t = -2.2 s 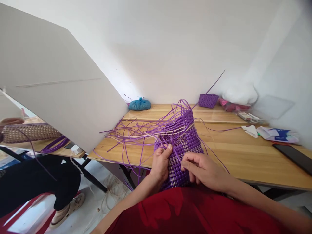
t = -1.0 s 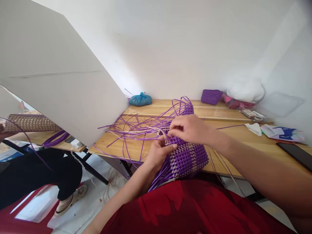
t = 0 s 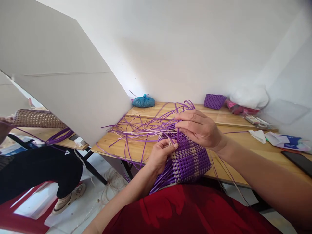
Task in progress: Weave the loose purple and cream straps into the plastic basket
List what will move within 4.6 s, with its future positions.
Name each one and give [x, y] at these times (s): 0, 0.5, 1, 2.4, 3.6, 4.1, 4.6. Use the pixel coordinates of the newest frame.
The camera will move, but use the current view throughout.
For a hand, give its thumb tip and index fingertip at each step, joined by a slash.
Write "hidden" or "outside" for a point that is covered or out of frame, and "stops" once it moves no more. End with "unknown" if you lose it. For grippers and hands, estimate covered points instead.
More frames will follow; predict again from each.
right hand: [181, 130]/[175, 128] [184, 144]/[174, 136] [178, 150]/[171, 135] [171, 138]/[174, 141] [183, 149]/[193, 156] [187, 166]/[182, 168] [175, 137]/[176, 140]

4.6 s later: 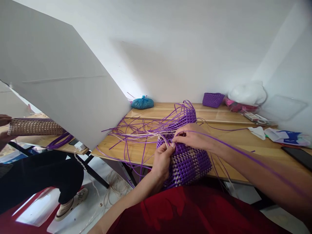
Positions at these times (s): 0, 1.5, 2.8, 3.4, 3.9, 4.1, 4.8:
left hand: [176, 144]/[176, 146] [178, 143]/[174, 146] [181, 145]/[178, 146] [178, 145]/[176, 146] [178, 144]/[175, 146] [178, 144]/[176, 143] [180, 145]/[175, 139]
right hand: [173, 137]/[175, 139] [218, 126]/[217, 128] [180, 142]/[170, 143] [169, 133]/[171, 139] [170, 124]/[172, 128] [168, 141]/[168, 144] [167, 143]/[166, 147]

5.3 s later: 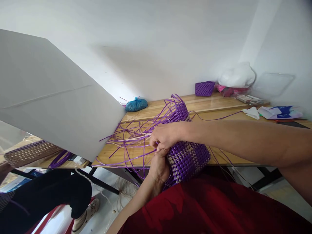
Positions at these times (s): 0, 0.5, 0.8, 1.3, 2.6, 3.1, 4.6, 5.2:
purple and cream woven basket with loose straps: [186, 147] [180, 143] [182, 141] [178, 142] [180, 147] [181, 147] [186, 146] [185, 148]
right hand: [158, 149]/[158, 149] [177, 151]/[176, 150] [181, 156]/[184, 159] [180, 160]/[183, 164] [167, 136]/[169, 141] [163, 138]/[167, 139] [174, 124]/[177, 129] [168, 126]/[161, 127]

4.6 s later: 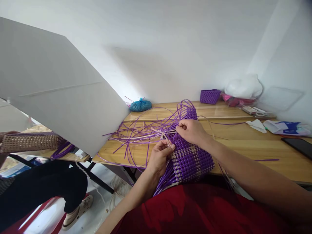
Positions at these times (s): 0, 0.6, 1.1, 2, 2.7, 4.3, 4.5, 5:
purple and cream woven basket with loose straps: [189, 151] [188, 153] [185, 150] [184, 151] [185, 152] [184, 151] [185, 151] [182, 148]
right hand: [178, 128]/[181, 133] [173, 130]/[165, 130] [181, 143]/[172, 142] [162, 143]/[164, 145] [161, 136]/[162, 136] [214, 113]/[214, 115] [184, 132]/[177, 131] [177, 144]/[178, 147]

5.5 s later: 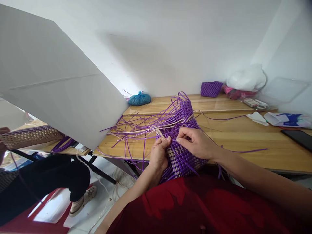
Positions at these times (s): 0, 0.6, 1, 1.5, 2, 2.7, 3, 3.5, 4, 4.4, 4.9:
right hand: [178, 139]/[181, 143] [189, 157]/[191, 164] [194, 167]/[201, 176] [169, 130]/[171, 131] [166, 125]/[167, 126] [174, 139]/[176, 141] [170, 136]/[169, 135] [167, 135]/[165, 138] [123, 130]/[135, 141] [162, 134]/[165, 134] [165, 139]/[163, 142]

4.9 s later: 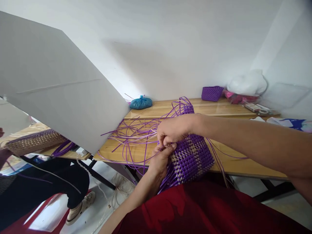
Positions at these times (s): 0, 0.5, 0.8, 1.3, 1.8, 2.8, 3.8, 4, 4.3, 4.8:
left hand: [177, 145]/[173, 141] [177, 147]/[170, 144] [174, 149]/[170, 145] [171, 147]/[169, 147] [174, 147]/[172, 147] [175, 148]/[173, 150] [169, 144]/[167, 137] [167, 140]/[166, 134] [170, 141]/[169, 142] [171, 144]/[167, 145]
right hand: [167, 144]/[166, 148] [161, 148]/[163, 150] [160, 150]/[162, 151] [163, 137]/[167, 141] [181, 158]/[184, 162] [180, 152]/[186, 159] [188, 108]/[197, 115] [176, 132]/[177, 135] [180, 116]/[183, 121] [175, 113]/[176, 119]

